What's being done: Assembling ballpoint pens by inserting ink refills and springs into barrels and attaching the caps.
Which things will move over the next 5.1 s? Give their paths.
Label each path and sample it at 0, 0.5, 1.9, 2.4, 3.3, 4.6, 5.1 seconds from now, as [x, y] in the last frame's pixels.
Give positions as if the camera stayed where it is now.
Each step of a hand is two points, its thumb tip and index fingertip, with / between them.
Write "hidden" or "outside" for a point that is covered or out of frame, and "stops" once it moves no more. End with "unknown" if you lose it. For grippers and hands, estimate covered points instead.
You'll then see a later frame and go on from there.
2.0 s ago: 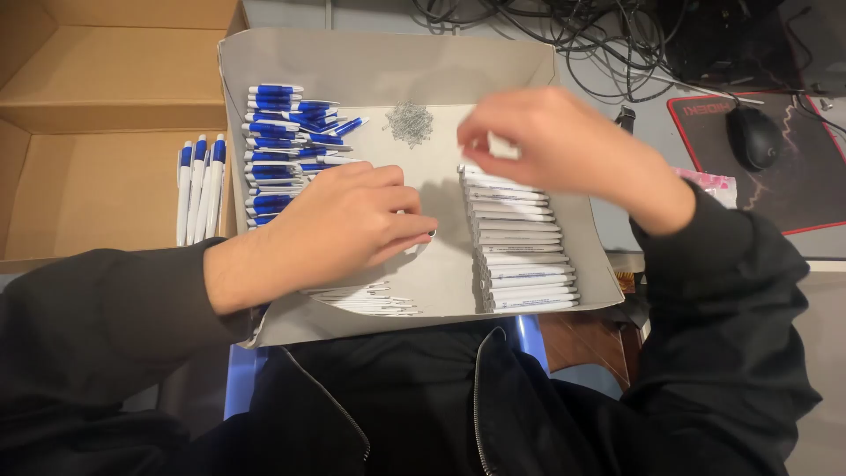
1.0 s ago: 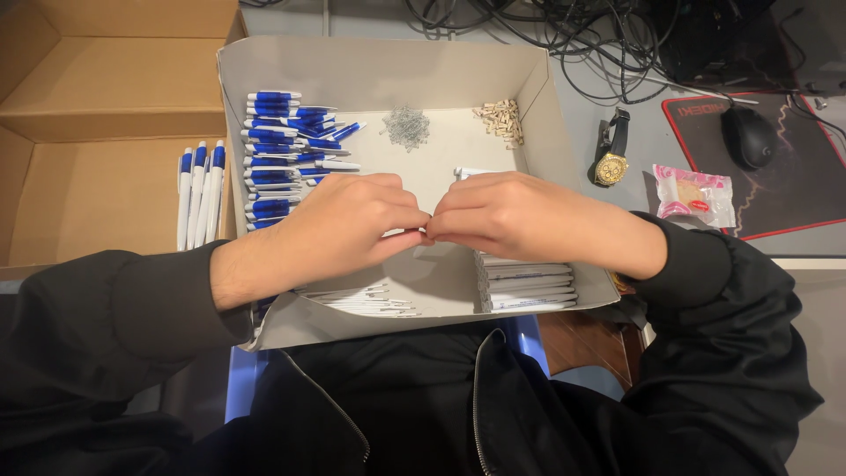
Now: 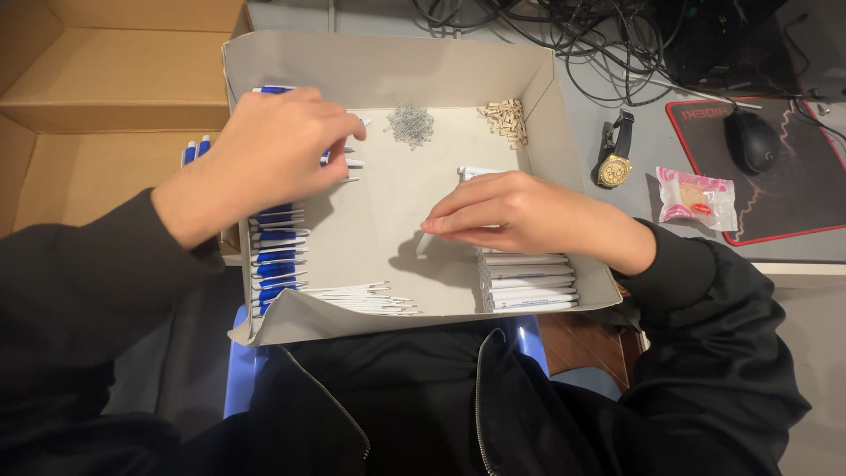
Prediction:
white pen barrel: [424, 242] [426, 244] [443, 231] [449, 215] [470, 220] [470, 230] [471, 228]
blue pen cap with white clip: hidden hidden [357, 174] [403, 203] [425, 220] [414, 239] [416, 236]
left hand: [332, 146]/[350, 140] [331, 151]/[333, 155] [363, 174]/[365, 166] [389, 204]/[388, 195] [418, 235]/[429, 210] unknown
right hand: [448, 243]/[423, 230] [450, 241]/[427, 237] [446, 236]/[437, 237] [449, 222]/[438, 226] [444, 235]/[421, 213] [440, 236]/[425, 238] [441, 236]/[424, 237]

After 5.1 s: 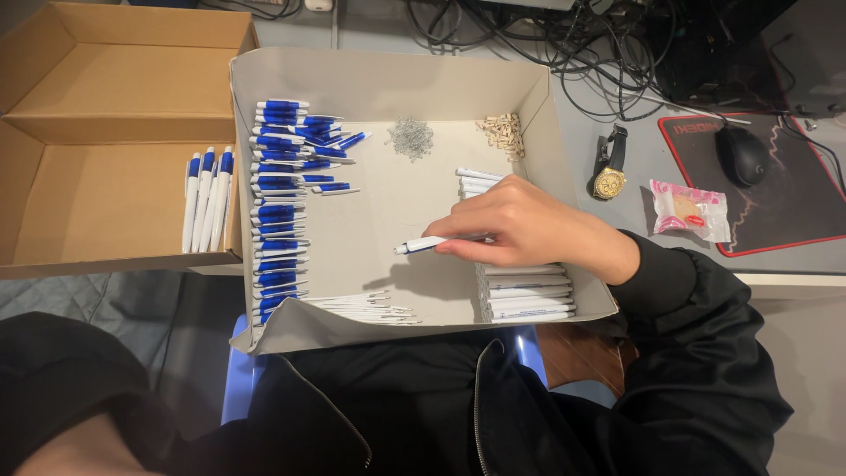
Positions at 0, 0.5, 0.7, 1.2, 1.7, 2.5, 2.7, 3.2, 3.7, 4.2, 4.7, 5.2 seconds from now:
white pen barrel: [469, 238] [470, 237] [475, 227] [482, 229] [480, 230] [483, 234] [486, 235] [475, 240] [473, 249] [474, 247] [455, 233] [444, 230]
blue pen cap with white clip: [415, 246] [414, 244] [418, 232] [425, 232] [419, 233] [423, 233] [426, 234] [428, 244] [422, 253] [415, 250] [374, 242] [366, 242]
right hand: [440, 245]/[424, 246] [441, 242]/[422, 241] [446, 237]/[432, 231] [456, 238]/[445, 229] [453, 239]/[441, 231] [472, 242]/[429, 209] [467, 244]/[436, 202] [472, 235]/[428, 202] [464, 217]/[431, 188] [471, 207]/[441, 198] [487, 256]/[462, 212] [494, 232]/[485, 225]

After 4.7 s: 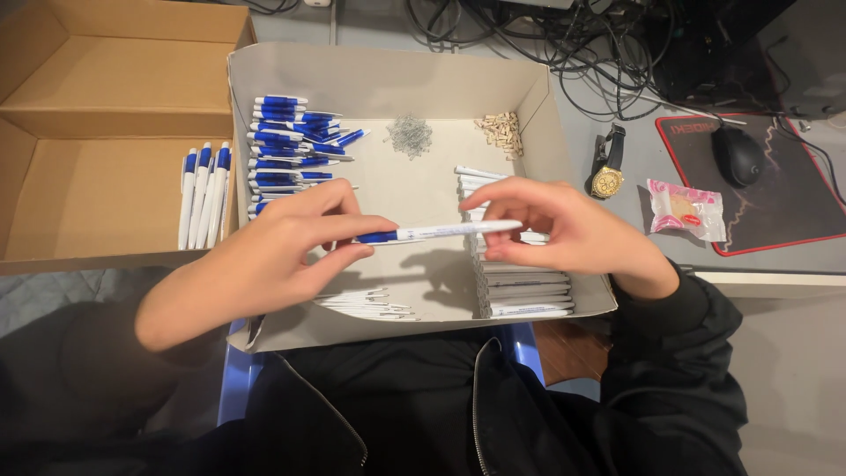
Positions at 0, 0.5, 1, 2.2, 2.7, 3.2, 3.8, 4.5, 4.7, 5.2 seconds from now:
left hand: [366, 252]/[397, 228] [356, 252]/[387, 228] [370, 253]/[385, 228] [366, 235]/[385, 229] [372, 242]/[390, 231] [371, 245]/[388, 235] [372, 246]/[389, 240] [376, 252]/[388, 245] stops
right hand: [489, 253]/[465, 209] [496, 229]/[487, 222] [502, 216]/[494, 219] [500, 214]/[496, 243] [499, 216]/[506, 258] [495, 220]/[501, 254] [489, 236]/[476, 223] [493, 232]/[479, 231] [495, 231]/[479, 233] [494, 225]/[488, 246]

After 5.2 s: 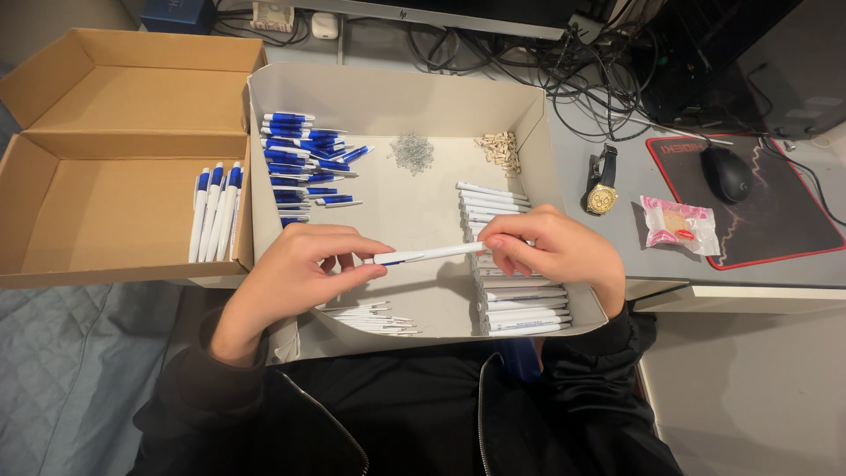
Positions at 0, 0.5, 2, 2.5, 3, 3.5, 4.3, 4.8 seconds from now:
right hand: [493, 238]/[487, 259] [497, 239]/[479, 248] [492, 239]/[503, 273] [490, 247]/[482, 259] [484, 248]/[503, 273] [487, 246]/[514, 280] [486, 254]/[480, 259] [487, 253]/[507, 274]

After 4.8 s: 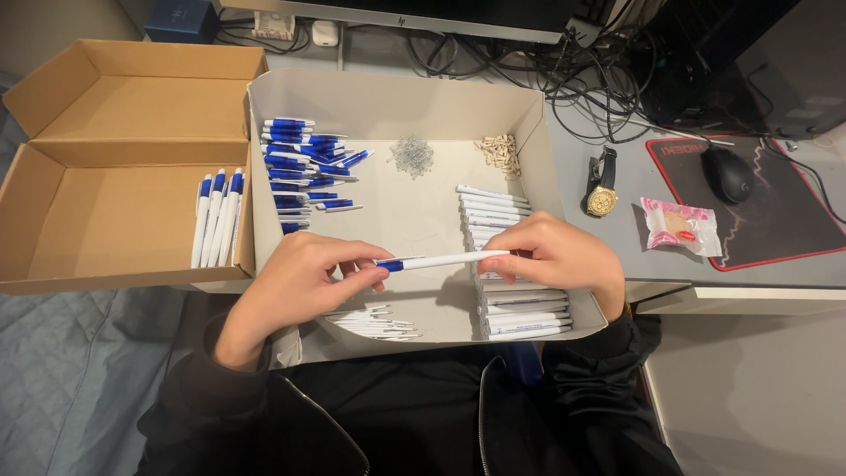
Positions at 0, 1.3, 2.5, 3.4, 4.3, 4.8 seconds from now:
right hand: [485, 257]/[506, 279] [484, 259]/[482, 269] [484, 253]/[509, 286] [487, 258]/[483, 278] stops

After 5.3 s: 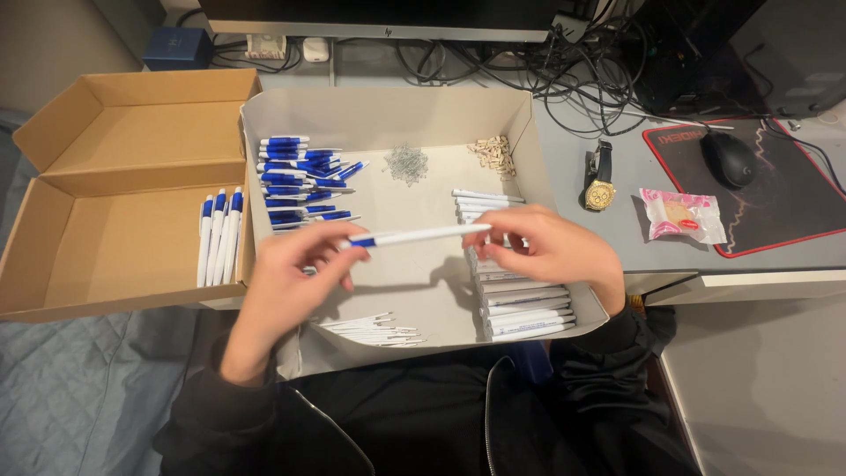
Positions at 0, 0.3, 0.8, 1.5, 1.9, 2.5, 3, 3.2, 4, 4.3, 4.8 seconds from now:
white pen barrel: [431, 234] [243, 229] [181, 255] [197, 262] [208, 243] [227, 255] [230, 255] [235, 248] stops
blue pen cap with white clip: [360, 242] [180, 214] [137, 179] [177, 184] [178, 178] [236, 196] [239, 203] stops
left hand: [360, 253]/[366, 234] [207, 214]/[213, 210] [136, 174]/[134, 163] [178, 183]/[181, 168] [188, 191]/[164, 147] [238, 209]/[230, 204] [236, 219]/[235, 209] [193, 207]/[210, 197] [375, 302]/[374, 296] [368, 325]/[364, 314] [366, 325]/[361, 319]
right hand: [489, 246]/[473, 251] [510, 247]/[479, 251] [515, 247]/[480, 256] [498, 250]/[479, 264] [495, 250]/[479, 264] [496, 249]/[479, 264] [498, 250]/[479, 263] [505, 246]/[476, 262] [509, 255]/[496, 269] stops

